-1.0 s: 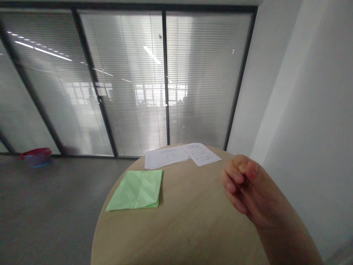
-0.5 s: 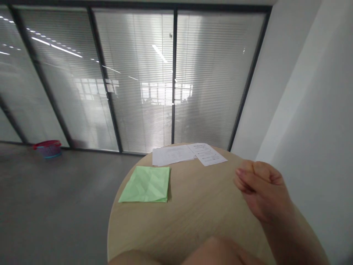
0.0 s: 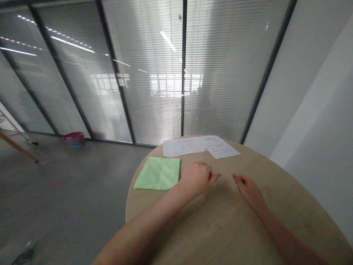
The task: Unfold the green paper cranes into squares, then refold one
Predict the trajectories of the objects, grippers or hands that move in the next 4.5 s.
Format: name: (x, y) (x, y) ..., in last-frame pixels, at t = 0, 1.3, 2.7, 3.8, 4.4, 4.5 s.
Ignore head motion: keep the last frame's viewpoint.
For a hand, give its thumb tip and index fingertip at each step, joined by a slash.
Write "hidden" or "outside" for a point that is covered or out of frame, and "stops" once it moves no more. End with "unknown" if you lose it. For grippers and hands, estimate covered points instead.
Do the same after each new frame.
green square paper sheet: (159, 173) (157, 167) (217, 189) (216, 193) (216, 176) (217, 176)
left hand: (216, 175)/(207, 178) (174, 172)/(171, 173) (217, 194)/(211, 180) (201, 184)/(196, 168) (202, 169)/(201, 167) (203, 167)/(202, 169)
right hand: (232, 177)/(238, 187) (230, 180)/(235, 194) (218, 196)/(217, 184) (227, 191)/(229, 179) (232, 179)/(237, 170) (232, 178)/(232, 171)

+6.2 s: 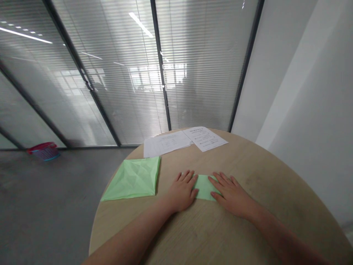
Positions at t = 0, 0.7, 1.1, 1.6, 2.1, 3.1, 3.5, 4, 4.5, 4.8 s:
green square paper sheet: (204, 188) (206, 186) (206, 190) (206, 192) (213, 185) (202, 202) (201, 201) (199, 203) (201, 198) (202, 197)
left hand: (197, 190)/(197, 176) (192, 181)/(186, 172) (190, 182)/(185, 174) (194, 181)/(194, 182) (193, 173)/(188, 182) (201, 186)/(197, 194) (200, 184)/(199, 184) (198, 182)/(199, 182) (199, 181)/(196, 179) (198, 180)/(197, 179)
right hand: (212, 192)/(208, 179) (223, 181)/(222, 176) (222, 183)/(223, 182) (221, 176)/(220, 177) (229, 168)/(230, 170) (214, 185)/(214, 178) (214, 186)/(211, 179) (221, 186)/(214, 185) (221, 170)/(219, 164) (212, 184)/(209, 180)

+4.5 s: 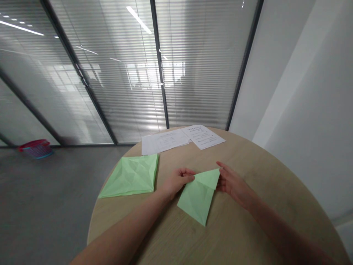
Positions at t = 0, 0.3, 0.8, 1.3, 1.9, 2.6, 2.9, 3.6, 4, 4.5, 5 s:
green square paper sheet: (199, 195) (200, 194) (205, 203) (210, 207) (209, 206) (210, 197) (203, 174) (202, 180) (202, 185) (199, 188) (199, 190)
left hand: (197, 179)/(194, 176) (196, 178)/(195, 176) (203, 185)/(197, 192) (205, 191)/(196, 196) (204, 191)/(197, 195) (201, 183)/(198, 191) (191, 171)/(195, 173) (195, 173)/(193, 171) (199, 177)/(195, 178) (196, 176)/(194, 178) (195, 172)/(194, 175)
right hand: (219, 168)/(217, 162) (210, 182)/(207, 178) (207, 183)/(207, 187) (216, 172)/(215, 177) (208, 182)/(211, 187) (230, 162)/(229, 165) (231, 162)/(228, 170) (216, 170)/(216, 162) (211, 179)/(210, 174) (210, 181)/(207, 175) (217, 183)/(209, 182)

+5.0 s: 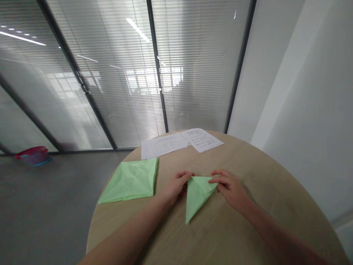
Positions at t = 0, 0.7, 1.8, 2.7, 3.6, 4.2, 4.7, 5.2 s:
green square paper sheet: (199, 193) (195, 198) (199, 195) (200, 194) (199, 192) (195, 187) (195, 185) (194, 183)
left hand: (195, 175)/(194, 178) (188, 184)/(194, 180) (197, 194)/(192, 188) (197, 193)/(190, 186) (194, 190)/(189, 180) (192, 174)/(190, 174) (189, 170)/(189, 174) (191, 171)/(188, 176)
right hand: (216, 185)/(208, 184) (210, 194)/(203, 191) (219, 184)/(219, 187) (219, 174)/(219, 179) (213, 193)/(208, 188) (210, 184)/(209, 182) (211, 179)/(213, 184) (213, 176)/(213, 180)

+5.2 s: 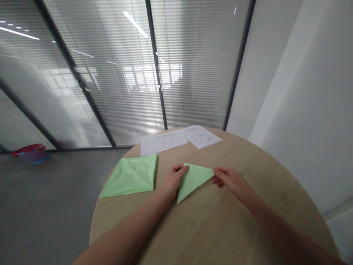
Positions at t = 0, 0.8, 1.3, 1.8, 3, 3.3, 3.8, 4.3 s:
green square paper sheet: (193, 178) (195, 181) (201, 173) (198, 171) (210, 175) (209, 176) (207, 173) (216, 177)
left hand: (190, 167)/(187, 172) (187, 166)/(184, 172) (192, 169)/(186, 164) (193, 175)/(187, 166) (199, 188)/(202, 164) (197, 185)/(203, 165) (196, 179)/(200, 163) (202, 181)/(208, 173)
right hand: (211, 171)/(211, 176) (210, 174)/(208, 180) (214, 168)/(213, 173) (209, 175)/(205, 167) (206, 182)/(200, 179) (204, 183)/(201, 164) (204, 180)/(200, 173) (209, 174)/(204, 169)

